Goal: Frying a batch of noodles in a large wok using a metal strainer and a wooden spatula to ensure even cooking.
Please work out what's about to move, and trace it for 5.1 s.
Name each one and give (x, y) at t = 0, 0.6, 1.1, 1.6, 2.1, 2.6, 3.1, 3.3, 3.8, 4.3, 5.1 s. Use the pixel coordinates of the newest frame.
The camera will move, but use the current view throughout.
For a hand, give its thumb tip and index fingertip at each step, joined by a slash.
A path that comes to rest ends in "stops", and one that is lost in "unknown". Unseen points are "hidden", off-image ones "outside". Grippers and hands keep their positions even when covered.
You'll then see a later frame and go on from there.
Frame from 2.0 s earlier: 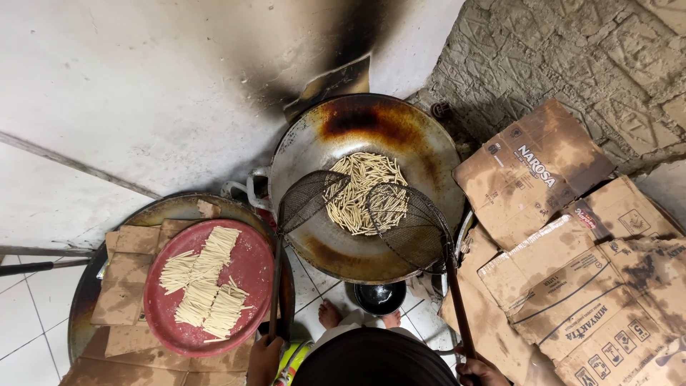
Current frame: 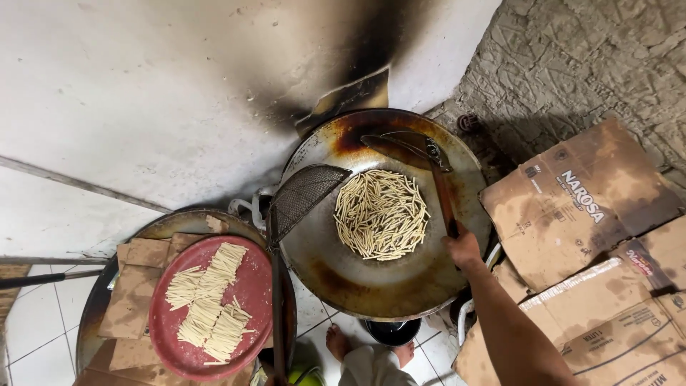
wire mesh strainer with dark handle: hidden hidden hidden (272, 190) (265, 174) (284, 188) (292, 202) (291, 197) (273, 183) (276, 183) (282, 197)
wire mesh skimmer with brown wooden handle: (413, 150) (426, 179) (415, 205) (346, 197) (346, 238) (420, 199) (422, 206) (373, 216) (360, 211) (359, 232) (436, 176)
batch of frying noodles: (381, 214) (377, 234) (372, 219) (332, 206) (366, 244) (368, 222) (363, 221) (352, 223) (353, 229) (362, 237) (367, 224)
right hand: (444, 239)/(450, 224) (462, 275)/(469, 258) (421, 292)/(416, 301) (371, 313)/(372, 297) outside/(420, 359) (462, 317)/(467, 296) (417, 295)/(428, 290) (383, 298)/(384, 300) (394, 360)/(399, 334) outside/(435, 362) (435, 276)/(448, 263)

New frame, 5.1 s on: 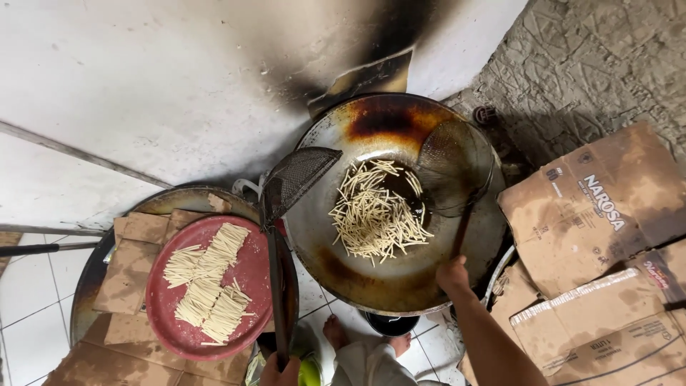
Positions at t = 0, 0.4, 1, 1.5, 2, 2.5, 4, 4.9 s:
wire mesh strainer with dark handle: (292, 180) (290, 183) (250, 177) (292, 182) (306, 189) (287, 189) (278, 192) (294, 190)
wire mesh skimmer with brown wooden handle: (456, 169) (380, 178) (372, 201) (464, 172) (408, 206) (375, 211) (391, 269) (391, 225)
batch of frying noodles: (375, 213) (352, 214) (380, 218) (388, 217) (366, 213) (339, 214) (389, 220) (398, 218)
left hand: (295, 359)/(294, 360) (289, 366)/(288, 372) (275, 363)/(277, 367) (299, 368)/(301, 369) (306, 374)/(307, 375) (291, 372)/(289, 380) (301, 380)/(302, 385) outside
right hand: (445, 274)/(459, 261) (392, 281)/(396, 274) (422, 363)/(426, 335) (484, 285)/(488, 265) (420, 300)/(422, 300) (387, 303)/(392, 298) outside/(475, 369) (452, 328)/(449, 292)

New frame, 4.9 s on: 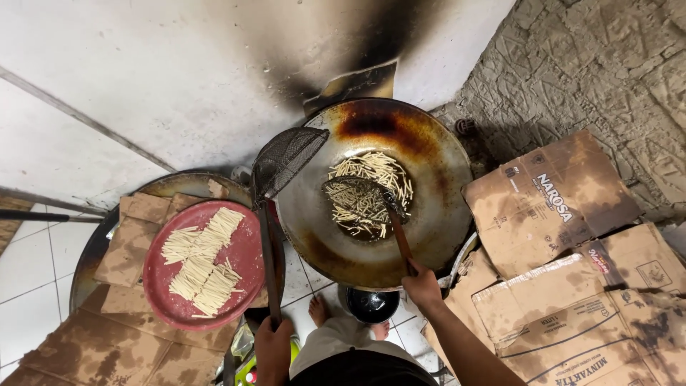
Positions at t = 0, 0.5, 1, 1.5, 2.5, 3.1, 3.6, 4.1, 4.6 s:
wire mesh strainer with dark handle: (283, 161) (280, 143) (279, 146) (271, 149) (271, 149) (274, 151) (292, 149) (302, 148) (308, 132)
wire mesh skimmer with brown wooden handle: (364, 198) (357, 187) (361, 198) (387, 143) (349, 153) (390, 152) (382, 191) (393, 168) (398, 165)
left hand: (287, 327)/(281, 334) (264, 300)/(266, 303) (252, 299)/(260, 296) (242, 304)/(246, 302) (244, 302)/(245, 305) (255, 303)/(256, 306) (270, 295)/(271, 295) (277, 293)/(275, 297) (279, 286)/(279, 289)
right hand: (410, 284)/(411, 258) (391, 282)/(398, 257) (391, 292)/(395, 264) (402, 227)/(410, 208) (391, 237)/(389, 215) (413, 235)/(418, 216) (415, 287)/(419, 260) (408, 262)/(421, 243) (432, 319)/(448, 282)

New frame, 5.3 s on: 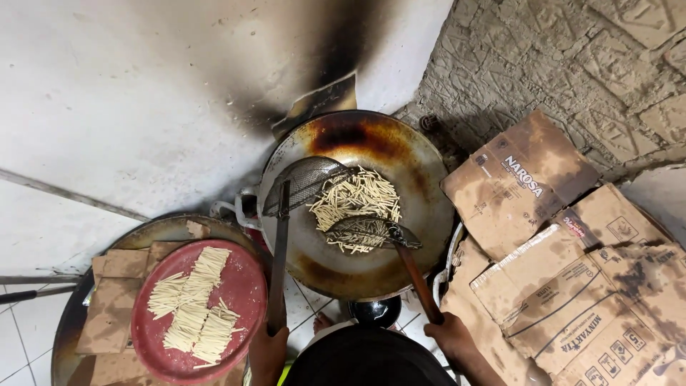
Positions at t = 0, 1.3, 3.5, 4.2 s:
wire mesh strainer with dark handle: (300, 186) (265, 173) (279, 182) (299, 153)
wire mesh skimmer with brown wooden handle: (373, 233) (356, 197) (404, 169) (386, 201)
left hand: (285, 331)/(281, 327) (251, 347)/(248, 350) (273, 352)/(271, 346) (273, 317)/(269, 313)
right hand: (427, 331)/(431, 328) (362, 248)/(367, 253) (409, 229)/(416, 235) (446, 316)/(450, 304)

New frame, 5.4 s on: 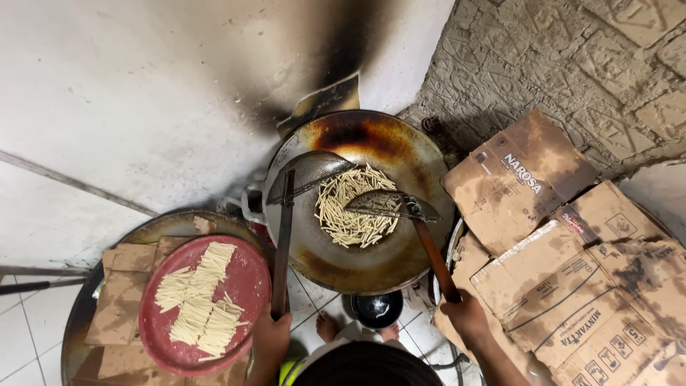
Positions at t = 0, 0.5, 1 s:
wire mesh strainer with dark handle: (304, 178) (318, 167) (353, 206)
wire mesh skimmer with brown wooden handle: (392, 206) (391, 204) (366, 211)
left hand: (287, 316)/(271, 302) (344, 300)/(347, 307) (384, 340)/(384, 337)
right hand: (445, 309)/(450, 292) (403, 302)/(402, 302) (384, 313)/(382, 310)

